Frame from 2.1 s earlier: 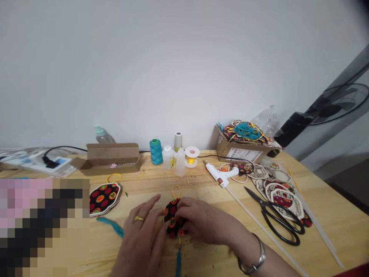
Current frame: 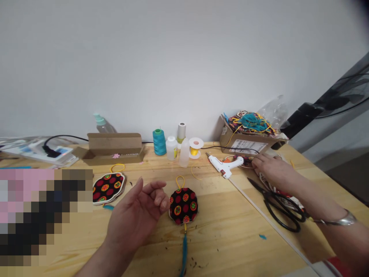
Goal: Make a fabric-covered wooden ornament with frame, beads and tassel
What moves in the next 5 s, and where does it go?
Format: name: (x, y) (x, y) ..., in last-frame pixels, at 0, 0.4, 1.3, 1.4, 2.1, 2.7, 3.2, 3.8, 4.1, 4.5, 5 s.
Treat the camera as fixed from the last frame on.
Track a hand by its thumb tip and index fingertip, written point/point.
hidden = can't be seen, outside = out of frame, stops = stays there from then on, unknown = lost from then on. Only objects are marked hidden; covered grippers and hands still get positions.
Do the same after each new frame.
round wooden ring: hidden (267, 159) (182, 205) (183, 204) (224, 170) (238, 173) stops
bunch of carved wooden frames: (288, 190) (288, 190) (288, 190) (288, 190) (288, 190) (281, 185) (274, 174) (265, 160) (252, 170) stops
left hand: (146, 179)/(162, 185) (150, 180)/(163, 186) (178, 197)/(179, 192) (178, 197)/(179, 193) (174, 195)/(176, 192) stops
right hand: (258, 165)/(254, 168) (275, 153)/(274, 158) (191, 195)/(193, 193) (192, 195)/(193, 192) (233, 167)/(234, 165) (283, 180)/(290, 186) unknown

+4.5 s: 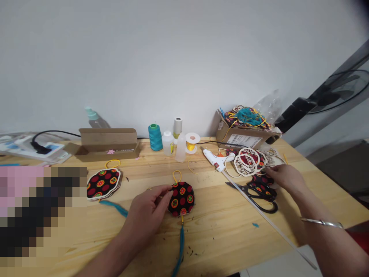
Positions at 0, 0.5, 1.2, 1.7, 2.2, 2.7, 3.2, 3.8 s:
round wooden ring: hidden (291, 157) (184, 186) (184, 189) (176, 181) (176, 181) (188, 197) (182, 195)
left hand: (172, 191)/(176, 188) (171, 192)/(174, 188) (174, 187)/(177, 190) (174, 190)/(174, 196) (168, 185)/(168, 189) (169, 185)/(169, 189) (179, 196)/(182, 192) (173, 189)/(174, 182)
right hand: (264, 168)/(270, 176) (304, 151)/(303, 149) (194, 176)/(192, 170) (228, 158)/(226, 160) (234, 180)/(236, 177) (235, 179)/(236, 181) (193, 192)/(191, 194) (185, 210)/(181, 182)

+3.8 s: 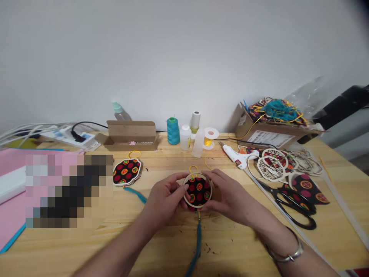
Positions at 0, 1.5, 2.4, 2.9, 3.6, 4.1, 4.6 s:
round wooden ring: (197, 190) (198, 194) (198, 191) (257, 164) (255, 155) stops
patterned fabric piece: (307, 189) (307, 189) (307, 189) (307, 189) (306, 183) (368, 147) (286, 159)
left hand: (191, 183)/(191, 176) (196, 208)/(192, 177) (194, 208)/(189, 173) (194, 206)/(189, 172) (191, 208)/(189, 173) unknown
right hand: (203, 206)/(198, 177) (204, 210)/(199, 182) (204, 208)/(200, 179) (248, 170)/(260, 165) (304, 186)/(307, 194) (358, 145)/(348, 147) unknown

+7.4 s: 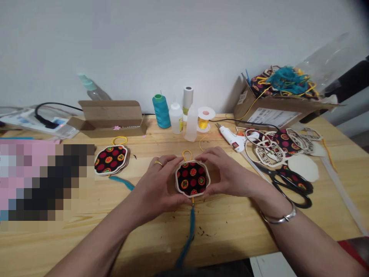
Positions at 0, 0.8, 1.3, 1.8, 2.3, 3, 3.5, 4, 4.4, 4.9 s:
bunch of carved wooden frames: (270, 151) (270, 151) (270, 151) (270, 151) (270, 151) (279, 140) (282, 144) (291, 146) stops
scalloped wooden frame: (193, 178) (191, 179) (191, 180) (189, 180) (186, 174) (186, 172) (186, 170) (183, 167) stops
left hand: (189, 196)/(184, 160) (186, 193)/(185, 167) (186, 192)/(185, 167) (189, 200)/(186, 163) (184, 187)/(181, 155) (185, 185)/(179, 153) (184, 183)/(178, 152) (184, 179)/(176, 152) stops
right hand: (202, 197)/(195, 162) (199, 198)/(193, 166) (199, 200)/(194, 167) (197, 202)/(191, 166) (217, 164)/(220, 141) (268, 141)/(265, 143) (290, 145)/(290, 147) (255, 143)/(241, 131) (245, 141)/(231, 134) (244, 145)/(234, 141)

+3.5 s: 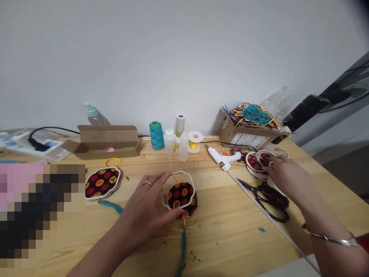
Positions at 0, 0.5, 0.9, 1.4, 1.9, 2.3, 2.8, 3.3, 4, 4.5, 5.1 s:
scalloped wooden frame: (178, 191) (176, 188) (176, 186) (175, 186) (175, 185) (175, 186) (176, 189) (173, 191) (187, 227) (187, 223) (187, 223)
white hot glue gun: (223, 158) (223, 158) (221, 159) (223, 163) (237, 152) (278, 129) (239, 177) (213, 170) (205, 176) stops
left hand: (176, 204)/(172, 173) (177, 200)/(169, 173) (177, 199)/(169, 171) (176, 198)/(169, 171) (177, 197)/(170, 172) (177, 198)/(170, 172) (177, 204)/(169, 172) (174, 209)/(168, 175) (177, 254)/(184, 202) (181, 250)/(186, 200) (180, 251)/(185, 202)
right hand: (265, 164)/(266, 166) (238, 163)/(226, 153) (231, 161)/(219, 155) (230, 165)/(221, 162) (235, 158)/(230, 154) (257, 134)/(254, 126) (240, 166)/(232, 159) (209, 180)/(208, 178) (200, 188)/(212, 191) stops

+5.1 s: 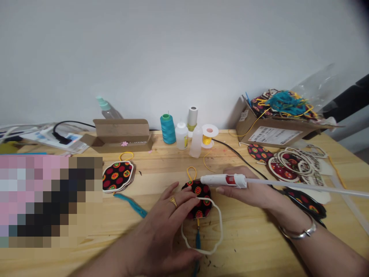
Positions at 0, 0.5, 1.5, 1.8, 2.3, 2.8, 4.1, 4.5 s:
white hot glue gun: (225, 181) (225, 182) (220, 183) (222, 182) (233, 177) stops
right hand: (215, 188)/(232, 193) (215, 190)/(231, 193) (211, 191)/(226, 195) (213, 191)/(229, 194) (223, 187)/(237, 190) (223, 189)/(237, 191) stops

